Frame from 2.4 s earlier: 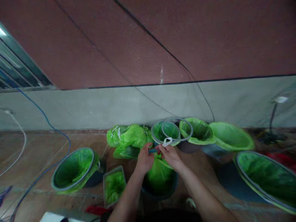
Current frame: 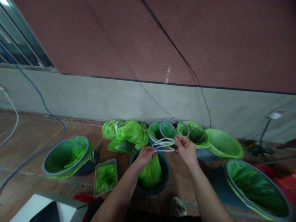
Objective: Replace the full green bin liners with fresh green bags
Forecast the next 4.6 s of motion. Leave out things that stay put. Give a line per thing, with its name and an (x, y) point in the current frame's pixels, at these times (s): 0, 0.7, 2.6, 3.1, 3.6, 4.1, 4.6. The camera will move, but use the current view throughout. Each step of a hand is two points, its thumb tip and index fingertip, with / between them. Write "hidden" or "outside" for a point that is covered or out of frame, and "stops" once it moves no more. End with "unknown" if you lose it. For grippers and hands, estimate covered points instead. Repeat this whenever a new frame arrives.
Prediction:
left hand: (155, 150)/(156, 157) (153, 154)/(156, 155) (147, 153)/(146, 156) (154, 148)/(152, 149) (155, 150)/(159, 154) (153, 149)/(154, 151) unknown
right hand: (176, 139)/(176, 136) (158, 155)/(158, 161) (165, 146)/(166, 153) (158, 144)/(159, 152) (161, 139)/(152, 143) (158, 141)/(153, 145) (156, 154)/(151, 153)

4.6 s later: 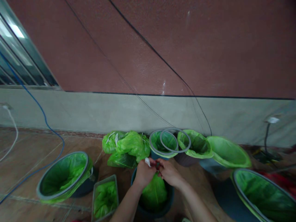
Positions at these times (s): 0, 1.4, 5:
full green bag with white drawstring: (154, 192) (155, 191) (134, 151)
right hand: (158, 168)/(153, 167) (158, 164)/(158, 169) (135, 154)/(135, 149)

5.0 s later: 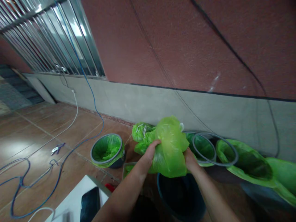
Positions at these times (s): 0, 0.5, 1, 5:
full green bag with white drawstring: (170, 148) (143, 134) (139, 142) (158, 151)
left hand: (160, 142)/(165, 145) (138, 133)/(137, 134) (135, 147)/(133, 147) (192, 153)/(194, 151)
right hand: (172, 151)/(170, 146) (148, 140)/(147, 137) (143, 159)/(139, 158) unknown

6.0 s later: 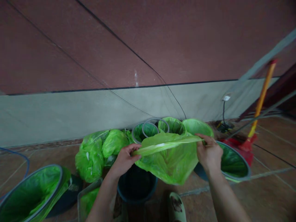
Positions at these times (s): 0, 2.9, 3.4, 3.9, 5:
fresh green bin liner: (169, 156) hidden hidden (146, 180) (146, 168)
right hand: (200, 140)/(196, 135) (164, 149)/(163, 144) unknown

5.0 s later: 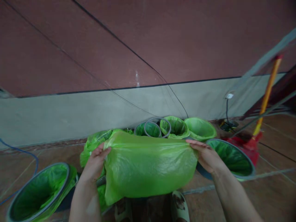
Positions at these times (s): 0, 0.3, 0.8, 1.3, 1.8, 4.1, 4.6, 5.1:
fresh green bin liner: (149, 165) (150, 162) (152, 161) (144, 146) (148, 146) (142, 166) (143, 171) (144, 173)
left hand: (115, 148)/(114, 142) (111, 147)/(109, 137) (108, 147)/(101, 135) (103, 147)/(99, 136) (107, 148)/(105, 139) (134, 173)/(141, 165) (123, 175)/(125, 174) (127, 172)/(127, 167)
right hand: (190, 145)/(188, 141) (187, 148)/(185, 138) (192, 140)/(192, 137) (183, 151)/(179, 146) (193, 142)/(190, 136) (148, 163)/(146, 161) (167, 178)/(167, 179) unknown

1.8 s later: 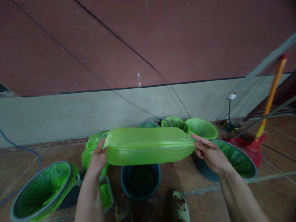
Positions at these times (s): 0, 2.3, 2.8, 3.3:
fresh green bin liner: (149, 146) (143, 166) (144, 172) (145, 173)
left hand: (108, 148)/(106, 139) (135, 173)/(142, 165) (124, 175)/(126, 174) (128, 172)/(128, 167)
right hand: (195, 143)/(192, 137) (149, 163)/(146, 162) (168, 179)/(168, 180) unknown

